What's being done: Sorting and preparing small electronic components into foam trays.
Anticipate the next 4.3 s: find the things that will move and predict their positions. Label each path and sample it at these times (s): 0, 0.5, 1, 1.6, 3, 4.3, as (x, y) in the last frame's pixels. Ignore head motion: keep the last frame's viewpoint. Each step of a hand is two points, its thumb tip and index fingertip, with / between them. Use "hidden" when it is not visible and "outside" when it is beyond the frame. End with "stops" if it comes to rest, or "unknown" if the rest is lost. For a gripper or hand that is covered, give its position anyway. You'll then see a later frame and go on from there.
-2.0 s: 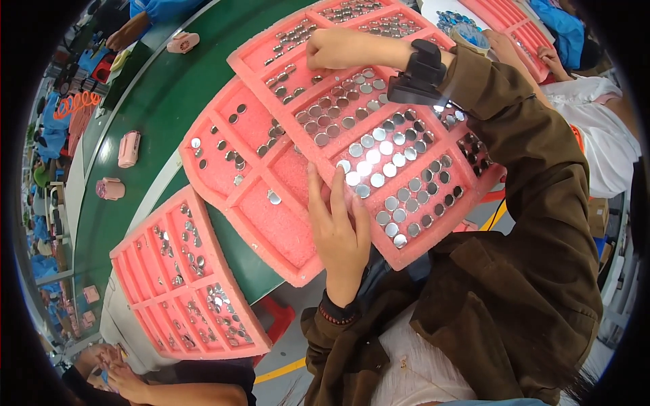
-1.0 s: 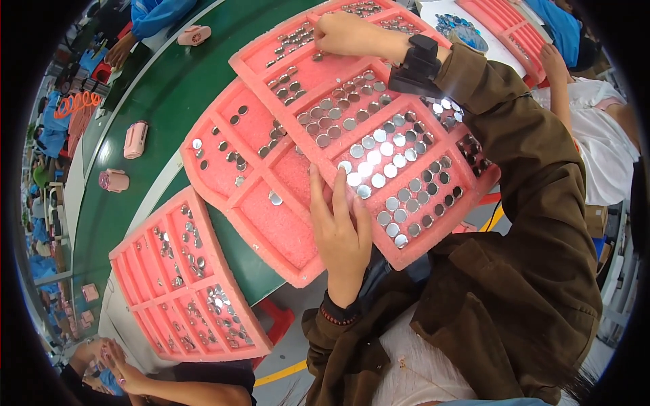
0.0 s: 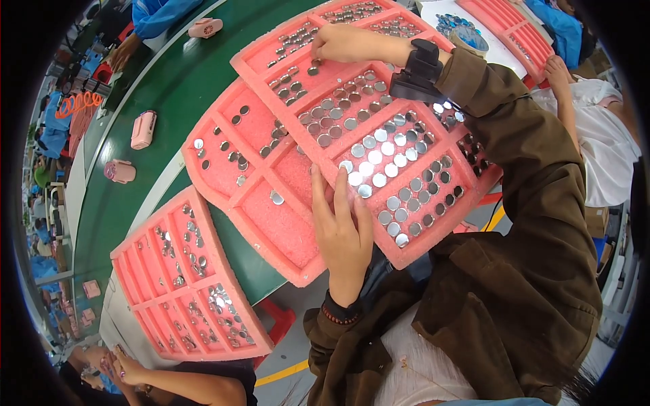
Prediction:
pink foam tray with rows of metal discs: (382, 118) (381, 118) (383, 118) hidden (383, 116) (391, 99)
right hand: (318, 50)/(318, 52) (323, 52)/(319, 51) (315, 59)/(308, 61) (309, 62)/(301, 64) (315, 51)/(308, 51) (508, 119)/(499, 115)

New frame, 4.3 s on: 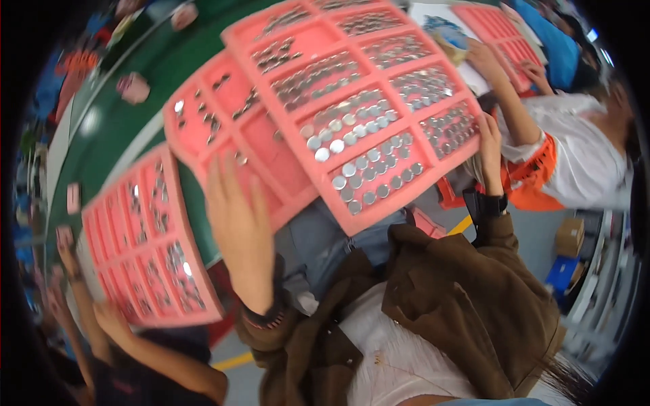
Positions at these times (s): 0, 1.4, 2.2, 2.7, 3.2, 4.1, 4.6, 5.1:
pink foam tray with rows of metal discs: (366, 91) (355, 96) (360, 97) (356, 97) (350, 91) (342, 90) stops
small bunch of silver discs: (211, 122) (211, 133) (266, 48) (310, 45) (306, 48) (308, 52) (310, 51) (312, 48)
left hand: (254, 185)/(230, 156) (218, 134)/(213, 125) (266, 50)/(258, 44) (284, 106)/(259, 85) (311, 163)/(288, 136) stops
right hand: (478, 117)/(470, 113) (480, 121)/(474, 118) (478, 124)/(473, 121) (488, 120)/(487, 111) (311, 42)/(313, 37) (306, 46)/(308, 41) (309, 46)/(310, 42) (312, 37)/(312, 34)

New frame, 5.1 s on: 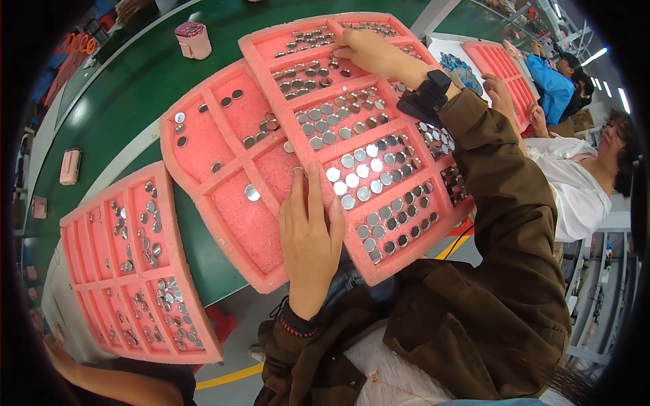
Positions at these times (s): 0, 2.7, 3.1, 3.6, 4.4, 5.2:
right hand: (336, 55)/(336, 51) (340, 56)/(338, 56) (344, 53)/(340, 53) (334, 59)/(327, 62) (341, 59)/(336, 62) (350, 46)/(343, 43)

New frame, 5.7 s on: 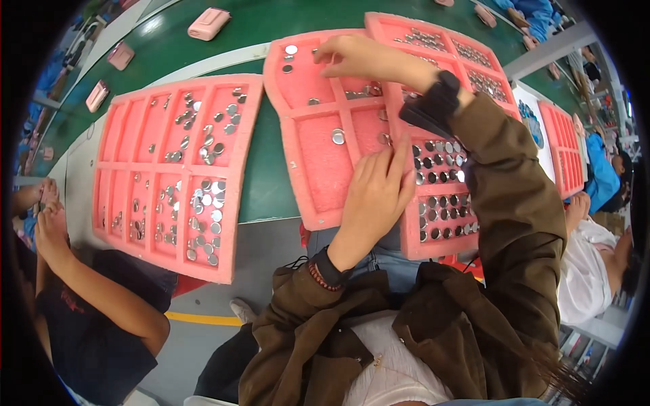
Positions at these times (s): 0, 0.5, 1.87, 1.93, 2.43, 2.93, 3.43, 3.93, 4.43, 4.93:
pink foam tray with rows of metal discs: (447, 127) (446, 116) (462, 129) (462, 130) (461, 128) (461, 126) (460, 124) (459, 144) (462, 130) (461, 128)
pair of silver discs: (288, 64) (286, 54) (446, 64) (444, 64) (440, 65) (441, 64) hidden hidden hidden hidden
silver metal disc: (315, 52) (315, 52) (315, 52) (315, 52) (315, 52) (315, 52) (311, 42) (300, 14) (452, 57) (442, 63)
right hand: (321, 74)/(320, 61) (285, 74)/(290, 60) (445, 67)/(445, 61) (446, 66)/(445, 60) (449, 64)/(441, 58) (448, 62)/(442, 58) (317, 52)/(315, 47) (314, 39)/(313, 35) (451, 67)/(451, 60) (445, 68)/(441, 56)

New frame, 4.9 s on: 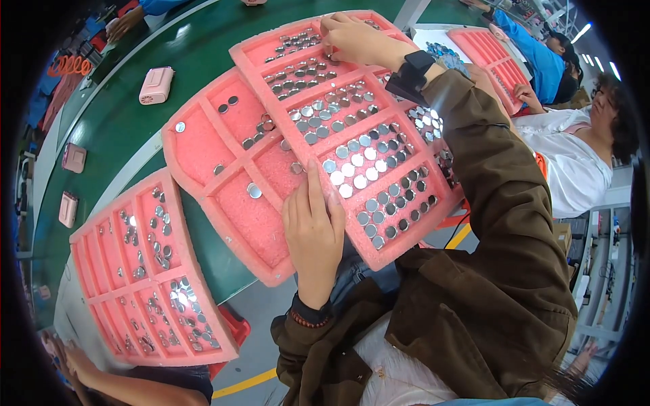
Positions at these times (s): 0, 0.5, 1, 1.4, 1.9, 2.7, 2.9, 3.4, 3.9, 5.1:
silver metal disc: (222, 108) (222, 108) (222, 108) (222, 108) (223, 106) (301, 33) (346, 49) (344, 59) (340, 69) hidden
silver metal disc: (233, 100) (233, 100) (233, 100) (233, 100) (233, 100) (233, 100) (233, 100) (233, 100) (233, 100) (259, 47)
right hand: (335, 56)/(325, 47) (336, 55)/(324, 55) (351, 45)/(335, 49) (343, 50)/(332, 53) (230, 107)/(225, 98) (305, 37)/(305, 39) (345, 50)/(342, 47) (352, 56)/(346, 56) (296, 50)/(284, 47) (258, 45)/(256, 41)

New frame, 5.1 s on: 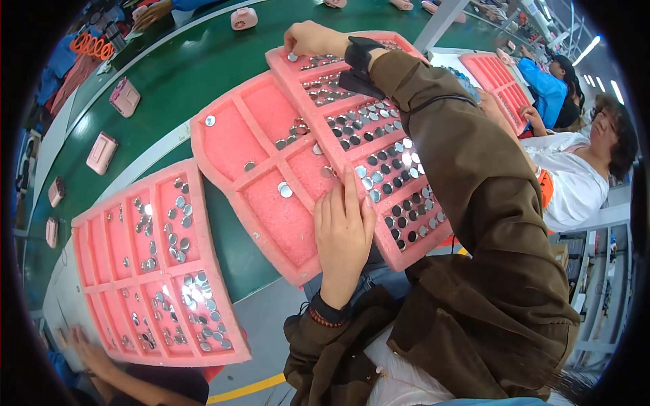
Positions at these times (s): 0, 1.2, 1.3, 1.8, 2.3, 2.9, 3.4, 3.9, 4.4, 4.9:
small bunch of silver discs: (297, 131) (290, 133) (278, 129) (298, 57) (304, 48) (298, 51) (301, 55) (303, 55) (296, 66) (296, 66)
right hand: (292, 55)/(289, 51) (296, 135)/(288, 130) (285, 121)/(283, 113) (296, 61)/(299, 59) (310, 45)/(305, 46) (308, 40)/(298, 46) (302, 50)/(301, 50) (300, 50)/(299, 53) (271, 116)/(267, 112) (278, 133)/(277, 125)

